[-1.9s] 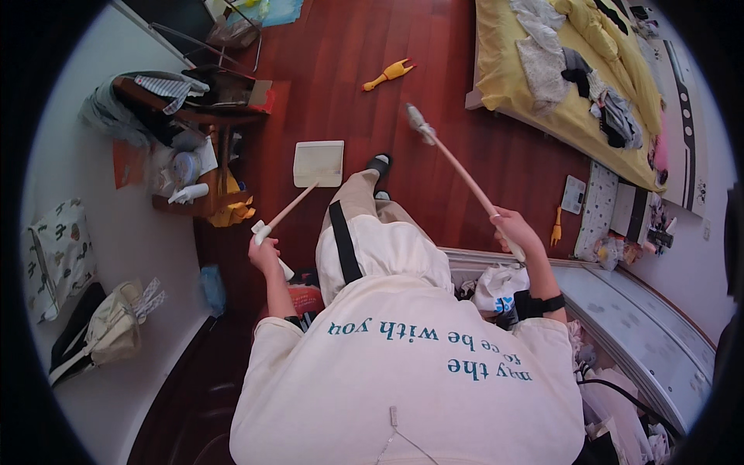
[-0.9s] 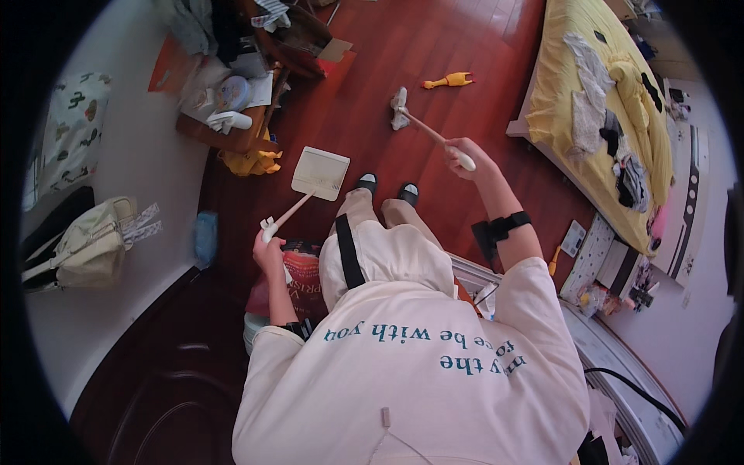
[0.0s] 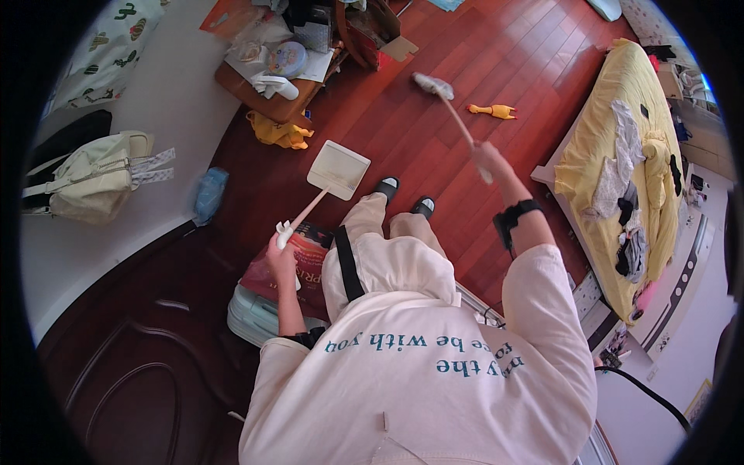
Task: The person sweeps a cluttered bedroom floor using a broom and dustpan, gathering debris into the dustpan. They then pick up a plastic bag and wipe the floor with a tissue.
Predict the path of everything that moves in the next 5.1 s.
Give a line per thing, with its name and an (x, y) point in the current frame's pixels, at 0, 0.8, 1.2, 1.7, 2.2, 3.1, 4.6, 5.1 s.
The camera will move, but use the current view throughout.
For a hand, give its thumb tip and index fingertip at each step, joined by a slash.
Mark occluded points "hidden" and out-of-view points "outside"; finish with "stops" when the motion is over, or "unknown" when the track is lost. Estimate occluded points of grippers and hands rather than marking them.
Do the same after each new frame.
broom with pale pink handle: (456, 117) (367, 107) (411, 128) (383, 118) (469, 137) (491, 169) (473, 163) (418, 176)
cream long-handled dustpan: (335, 177) (351, 178) (350, 181) (352, 183) (349, 183) (352, 184) (353, 157) (345, 158)
left hand: (289, 245)/(283, 231) (306, 252)/(297, 239) (313, 257)/(303, 244) (311, 263)/(301, 250) (313, 256)/(303, 242) (312, 243)/(305, 228) (304, 162)/(306, 157) (309, 144)/(309, 143)
right hand: (471, 152)/(471, 152) (399, 145)/(399, 142) (457, 170)/(452, 164) (430, 151)/(427, 148) (532, 177)/(519, 162) (520, 213)/(518, 203) (490, 191)/(488, 191) (471, 207)/(460, 205)

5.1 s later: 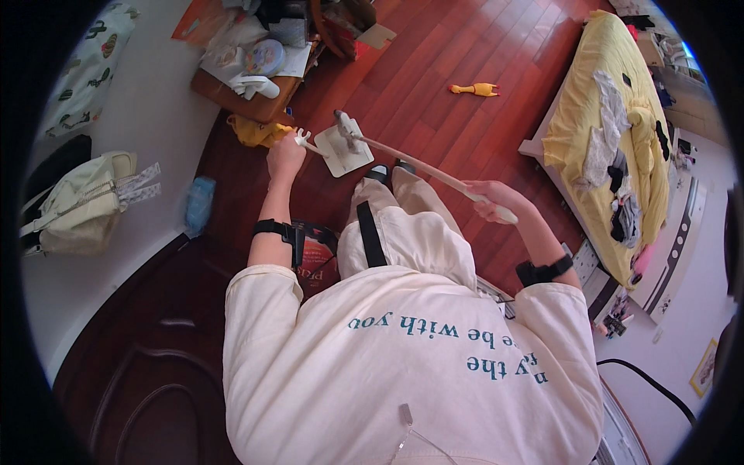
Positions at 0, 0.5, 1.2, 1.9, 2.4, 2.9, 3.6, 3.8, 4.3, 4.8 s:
broom with pale pink handle: (413, 162) (425, 151) (456, 158) (401, 173) (409, 171) (441, 175) (561, 107) (576, 82) (593, 26) (620, 15)
cream long-handled dustpan: (336, 151) (327, 161) (329, 164) (321, 174) (323, 172) (336, 155) (496, 34) (519, 10) outside outside
left hand: (298, 141)/(297, 140) (300, 180)/(301, 174) (284, 207)/(283, 194) (277, 206)/(277, 198) (277, 206)/(277, 199) (286, 198)/(283, 182) (438, 26)/(434, 15) outside outside outside
right hand: (469, 187)/(458, 186) (458, 185)/(452, 176) (500, 199)/(492, 188) (458, 188)/(448, 188) (466, 196)/(465, 202) (511, 225)/(500, 216) (583, 182)/(578, 177) (594, 142)/(592, 142) (612, 63)/(612, 64) (630, 35)/(632, 37)

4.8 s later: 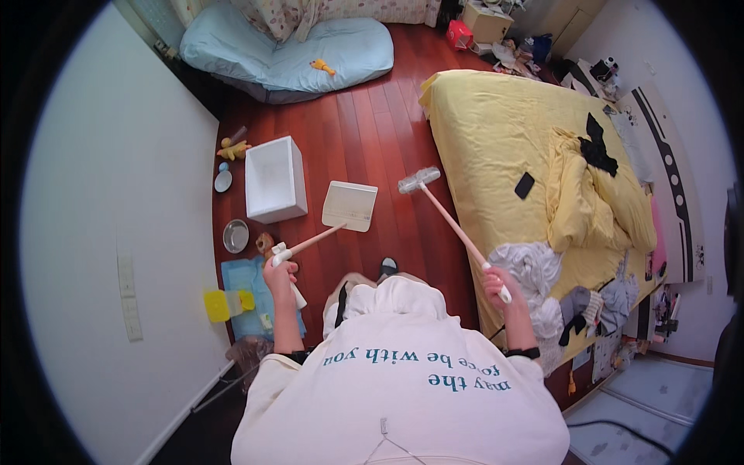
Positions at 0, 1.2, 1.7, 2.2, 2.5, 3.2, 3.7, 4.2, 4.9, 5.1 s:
broom with pale pink handle: (451, 222) (462, 51) (475, 52) (478, 45) (482, 13) outside outside outside outside outside
cream long-handled dustpan: (348, 212) (404, 65) (424, 46) (430, 38) (436, 40) (435, 26) (429, 26) (423, 31) (414, 36) (416, 33)
left hand: (287, 264)/(285, 252) (377, 9)/(378, 8) outside outside outside outside outside outside outside outside
right hand: (487, 267)/(491, 271) (471, 37)/(470, 41) (469, 33)/(469, 37) (479, 27)/(479, 27) outside outside outside outside (476, 21)/(475, 22) (487, 30)/(485, 30)

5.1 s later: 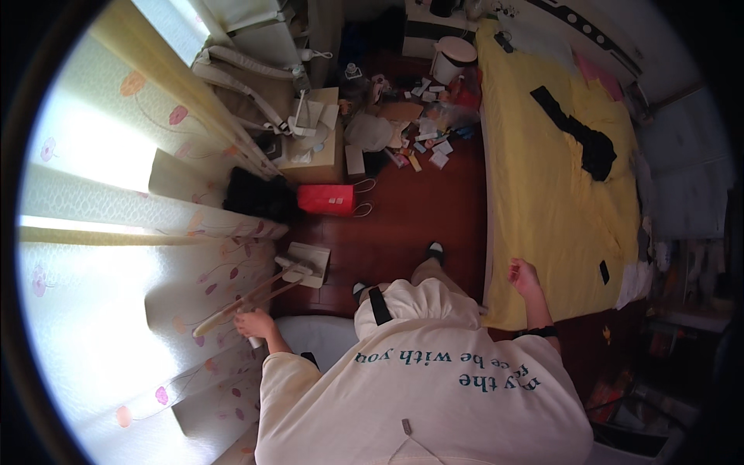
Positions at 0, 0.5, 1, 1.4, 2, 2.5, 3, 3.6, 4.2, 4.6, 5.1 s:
left hand: (256, 310)/(237, 312) (350, 272)/(339, 276) (376, 223)/(371, 234) (373, 157)/(361, 162) (427, 173)/(421, 183) (427, 154)/(423, 162) (396, 162)/(398, 167) (354, 58)/(352, 59) (392, 17)/(384, 19) (400, 22)/(386, 23) (363, 10)/(362, 13)
right hand: (515, 259)/(513, 261) (552, 213)/(550, 214) (530, 161)/(528, 164) (542, 144)/(541, 149) (536, 109)/(535, 113) (530, 96)/(529, 99) (504, 63)/(503, 66) (438, 5)/(439, 8) (396, 8)/(396, 13) (397, 8)/(398, 12) (386, 9)/(384, 7)

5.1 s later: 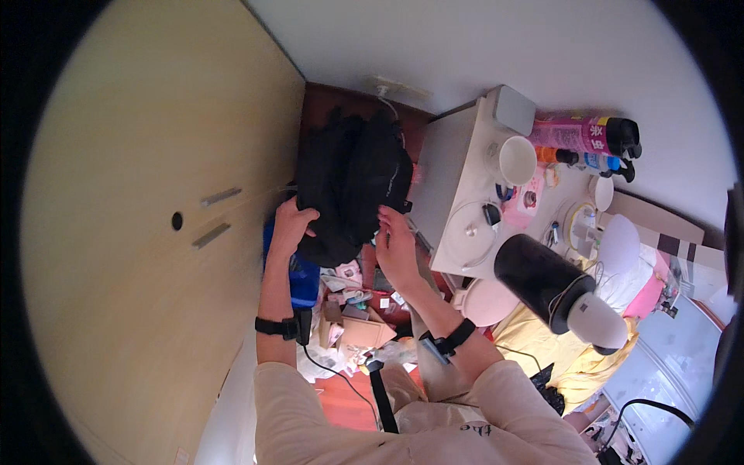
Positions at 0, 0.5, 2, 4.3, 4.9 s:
black backpack: (351, 186) (345, 245) (363, 212) hidden hidden
pink plastic tissue pack: hidden hidden (389, 189) outside outside
left hand: (316, 212)/(317, 202) (316, 298)/(313, 278) (341, 235)/(328, 204) outside outside
right hand: (384, 233)/(380, 216) (355, 275)/(351, 263) (389, 191)/(393, 181) outside outside

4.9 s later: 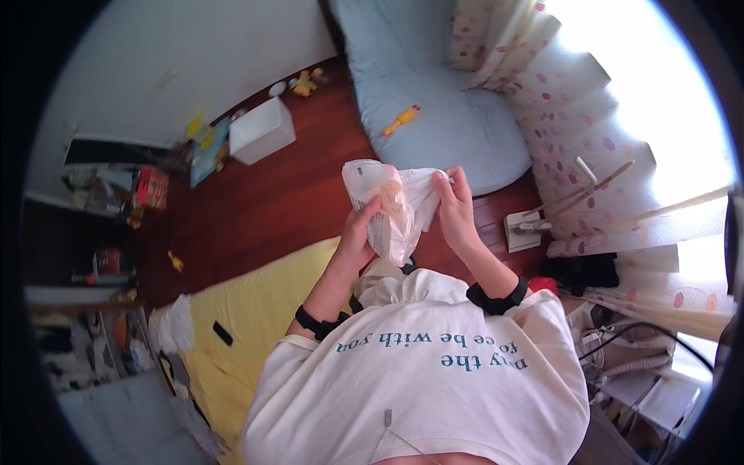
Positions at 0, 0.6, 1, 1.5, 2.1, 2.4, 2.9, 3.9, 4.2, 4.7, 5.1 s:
pink plastic tissue pack: (385, 209) (502, 182) (439, 320) (515, 325) (477, 276) (479, 283) (472, 293) (478, 281) (476, 281) (481, 279) (490, 255)
white tissue wad: (424, 192) (529, 228) (414, 375) (474, 441) (474, 303) (470, 304) (472, 305) (469, 293) (468, 295) (477, 285) (447, 322)
left hand: (377, 201)/(390, 188) (507, 172)/(516, 195) (446, 315)/(446, 333) (519, 316)/(515, 339) (485, 274)/(478, 288) (482, 279)/(479, 290) (483, 291)/(478, 296) (479, 283)/(480, 286) (478, 282)/(478, 285) (479, 282)/(482, 284) (493, 256)/(501, 254)
right hand: (441, 175)/(444, 184) (565, 246)/(560, 255) (434, 395)/(440, 395) (458, 454)/(463, 454) (478, 300)/(470, 297) (469, 309)/(466, 307) (473, 299)/(472, 302) (466, 301)/(466, 300) (465, 303)/(463, 302) (475, 282)/(472, 286) (446, 330)/(446, 335)

